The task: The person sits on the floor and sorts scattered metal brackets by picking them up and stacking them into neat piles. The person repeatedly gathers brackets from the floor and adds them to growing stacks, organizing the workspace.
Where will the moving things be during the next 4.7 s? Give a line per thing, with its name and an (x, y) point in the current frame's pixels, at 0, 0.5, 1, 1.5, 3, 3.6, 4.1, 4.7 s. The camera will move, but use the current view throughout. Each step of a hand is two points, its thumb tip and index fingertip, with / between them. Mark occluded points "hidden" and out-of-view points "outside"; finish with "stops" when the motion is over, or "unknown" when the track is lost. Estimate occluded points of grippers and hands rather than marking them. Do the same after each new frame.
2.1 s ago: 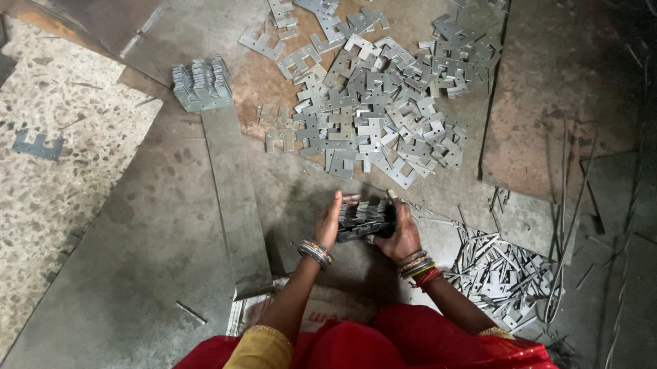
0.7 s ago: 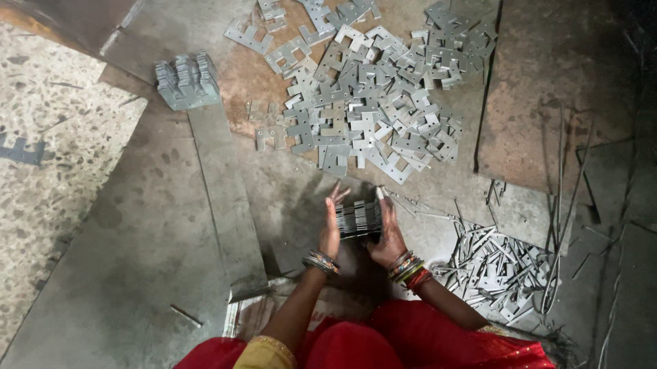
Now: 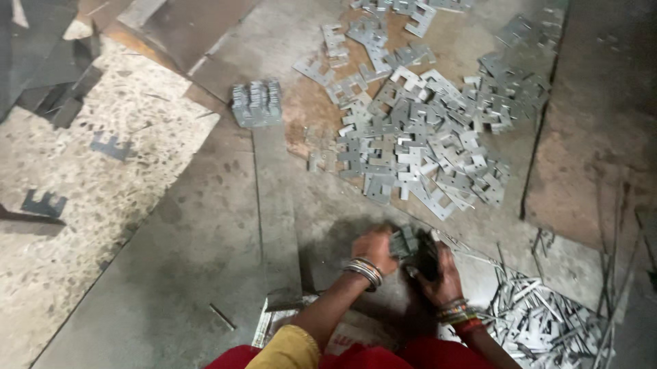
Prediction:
stack of E-shaped metal brackets: (407, 244) (275, 156) (271, 131) (267, 119) stops
left hand: (393, 260)/(387, 234) (268, 166)/(266, 142) (248, 135)/(262, 88) (208, 296)/(210, 293) (353, 125)/(354, 121) (309, 97)/(301, 101) (359, 127)/(354, 122) (356, 169)/(346, 172)
right hand: (413, 270)/(437, 240) (419, 278)/(423, 247) (419, 269)/(419, 247) (421, 269)/(422, 247) (487, 146)/(483, 136) (514, 106)/(513, 94) (493, 136)/(485, 129) (484, 200)/(476, 184)

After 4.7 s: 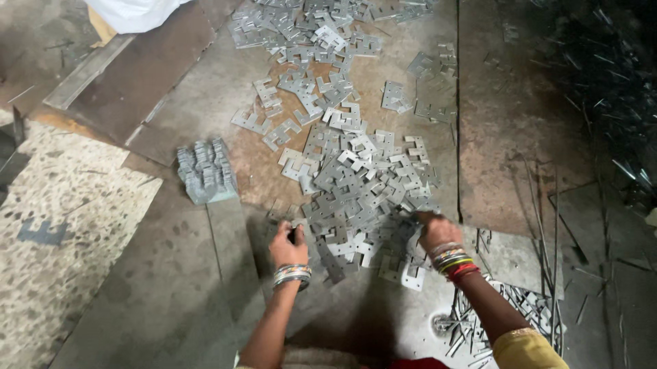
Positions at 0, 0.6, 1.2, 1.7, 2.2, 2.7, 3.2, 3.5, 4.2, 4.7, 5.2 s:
bunch of E-shaped metal brackets: hidden (293, 277) (308, 282) (290, 272) (287, 281) (280, 284) (279, 282) (275, 286) (258, 291) (249, 296) (258, 301)
left hand: (303, 226)/(294, 229) (300, 269)/(290, 259) (267, 252)/(292, 254) (290, 263)/(283, 250) (272, 266)/(283, 257) (252, 265)/(283, 258) (246, 269)/(275, 258) (241, 269)/(277, 263) (220, 281)/(254, 268) (210, 290)/(248, 275) (217, 291)/(263, 277)
right hand: (428, 229)/(417, 216) (322, 225)/(303, 210) (324, 265)/(295, 264) (345, 242)/(336, 235) (337, 229)/(337, 205) (316, 222)/(300, 209) (333, 233)/(327, 217) (315, 235)/(305, 232) (288, 237)/(291, 227) (285, 244)/(283, 226) (320, 292)/(324, 258)

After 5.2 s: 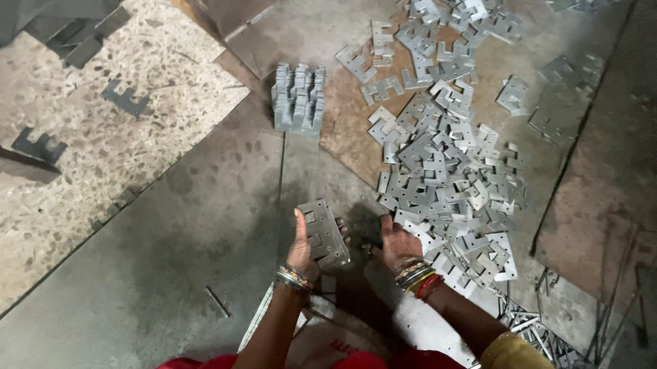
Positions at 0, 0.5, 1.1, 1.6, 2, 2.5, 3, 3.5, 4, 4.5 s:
bunch of E-shaped metal brackets: (323, 235) (334, 241) (339, 242) (340, 245) (344, 247) (360, 256) (348, 249) (343, 253) (352, 256) (354, 256)
left hand: (292, 210)/(333, 215) (301, 210)/(343, 222) (308, 218)/(343, 222) (308, 213)/(349, 226) (317, 214)/(354, 230) (342, 221)/(371, 237) (326, 217)/(355, 232) (338, 229)/(350, 237) (346, 233)/(362, 242) (354, 240)/(363, 241)
right hand: (371, 251)/(387, 221) (383, 241)/(385, 219) (393, 214)/(396, 197) (405, 220)/(387, 199) (420, 237)/(416, 230) (426, 215)/(409, 190) (422, 220)/(406, 204) (397, 241)/(386, 229) (424, 192)/(441, 175) (446, 198)/(456, 192)

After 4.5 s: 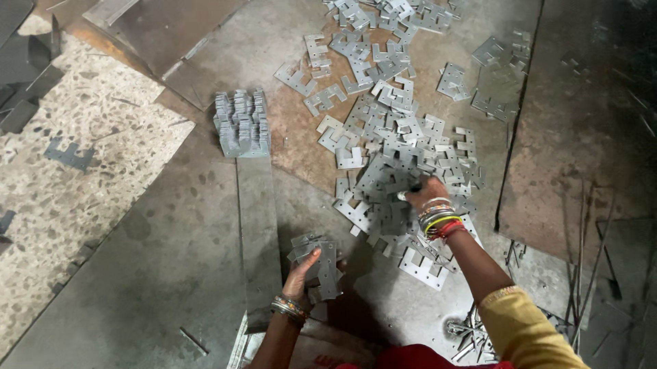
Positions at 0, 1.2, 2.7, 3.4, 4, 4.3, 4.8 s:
bunch of E-shaped metal brackets: (319, 266) (336, 253) (343, 253) (348, 258) (340, 263) (335, 271) (337, 265)
left hand: (317, 251)/(327, 250) (320, 229)/(337, 234) (339, 234)/(349, 234) (341, 236)/(348, 231) (335, 237)/(347, 238) (319, 231)/(336, 236) (325, 230)/(339, 233)
right hand: (404, 193)/(412, 185) (397, 209)/(382, 204) (413, 205)/(416, 196) (388, 248)/(375, 236) (385, 235)/(386, 224) (357, 252)/(348, 233) (368, 275)/(365, 262)

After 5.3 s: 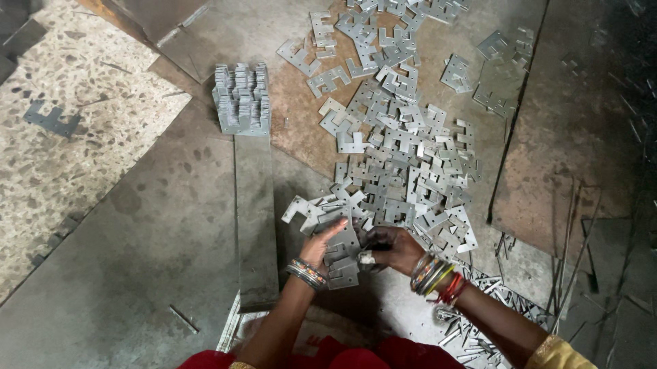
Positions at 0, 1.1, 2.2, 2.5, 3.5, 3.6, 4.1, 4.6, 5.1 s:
bunch of E-shaped metal brackets: (340, 249) (324, 241) (334, 245) (337, 250) (352, 238) (350, 241) (339, 249) (353, 247) (351, 251)
left hand: (338, 219)/(347, 219) (326, 226)/(328, 223) (332, 229)/(341, 227) (324, 218)/(345, 226) (344, 233)/(353, 233) (346, 235)/(357, 232) (333, 234)/(340, 231) (338, 233)/(346, 231) (334, 223)/(345, 224)
right hand: (367, 254)/(364, 243) (387, 191)/(383, 180) (393, 216)/(399, 192) (395, 222)/(387, 212) (388, 237)/(379, 221) (382, 244)/(375, 229) (404, 208)/(383, 194) (404, 207)/(398, 191) (447, 180)/(453, 168)

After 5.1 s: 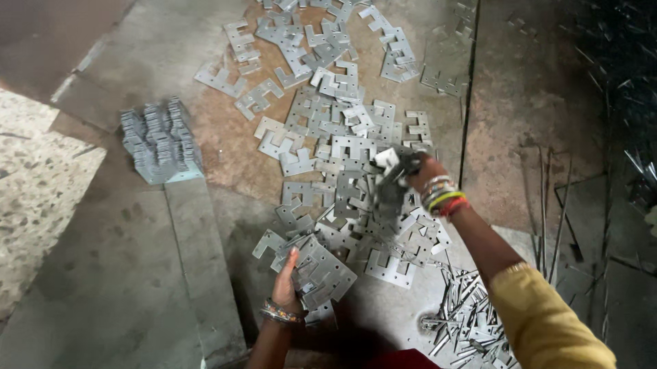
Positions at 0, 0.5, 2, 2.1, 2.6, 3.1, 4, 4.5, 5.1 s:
bunch of E-shaped metal brackets: (318, 275) (351, 262) (306, 227) (283, 219) (228, 262) (198, 269) (203, 282) (201, 281) (201, 274)
left hand: (294, 250)/(308, 246) (320, 243)/(337, 239) (317, 245)/(300, 219) (286, 247)/(266, 202) (222, 288)/(220, 242) (157, 254)/(170, 266) (162, 253)/(178, 241) (194, 321)/(160, 268) (168, 252)/(176, 242)
right hand: (409, 175)/(413, 161) (387, 261)/(378, 238) (338, 256)/(338, 234) (308, 252)/(305, 237) (250, 281)/(257, 227) (225, 281)/(214, 239) (237, 267)/(221, 247) (237, 272)/(219, 248) (221, 299)/(210, 246)

